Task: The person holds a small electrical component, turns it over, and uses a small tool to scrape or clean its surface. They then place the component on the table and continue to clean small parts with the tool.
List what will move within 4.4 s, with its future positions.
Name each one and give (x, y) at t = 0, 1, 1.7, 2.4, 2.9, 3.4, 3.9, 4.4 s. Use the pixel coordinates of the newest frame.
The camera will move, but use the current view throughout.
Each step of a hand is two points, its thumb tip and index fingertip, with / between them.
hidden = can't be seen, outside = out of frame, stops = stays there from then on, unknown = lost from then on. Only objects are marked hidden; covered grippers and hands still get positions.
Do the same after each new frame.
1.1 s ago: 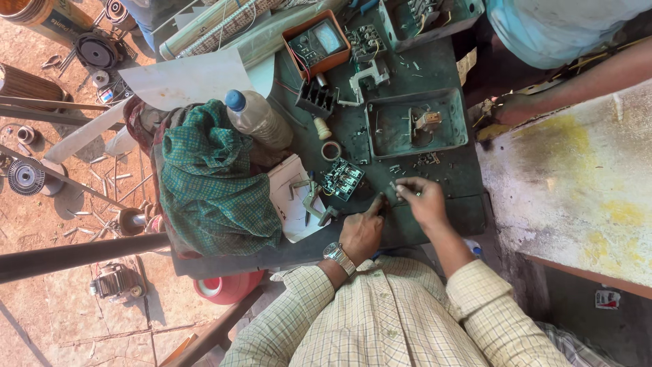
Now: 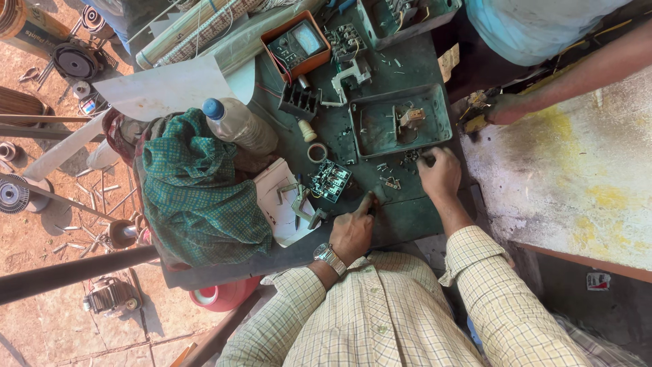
small metal contact piece: (420, 156) (429, 171) (373, 192) (371, 190) (375, 192) (379, 184) (385, 173) (389, 185)
left hand: (364, 226)/(367, 221) (363, 227)/(366, 223) (368, 223)/(368, 225) (370, 222)/(369, 222) (373, 219)/(373, 209) (376, 216)/(374, 197) (372, 219)/(372, 209) (372, 217)/(372, 194)
right hand: (415, 150)/(422, 148) (432, 171)/(430, 164) (380, 193)/(370, 185) (384, 196)/(373, 188) (385, 193)/(372, 185) (383, 190)/(375, 185) (388, 169)/(399, 162) (392, 188)/(393, 184)

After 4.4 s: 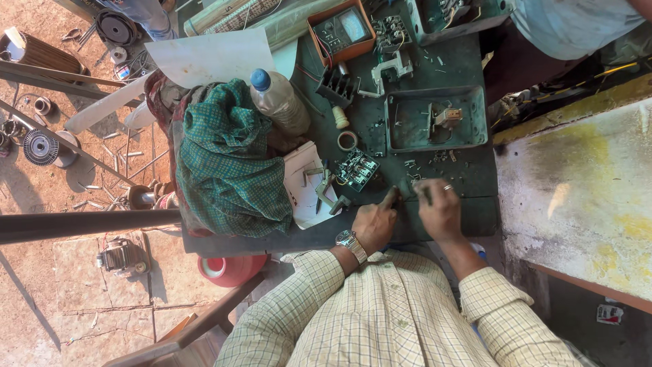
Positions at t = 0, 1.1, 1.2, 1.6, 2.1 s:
left hand: (392, 213)/(395, 190) (390, 218)/(389, 221) stops
right hand: (417, 187)/(420, 183) (416, 182)/(415, 180) (415, 194)/(408, 186) (409, 196)/(402, 188) (410, 190)/(405, 181)

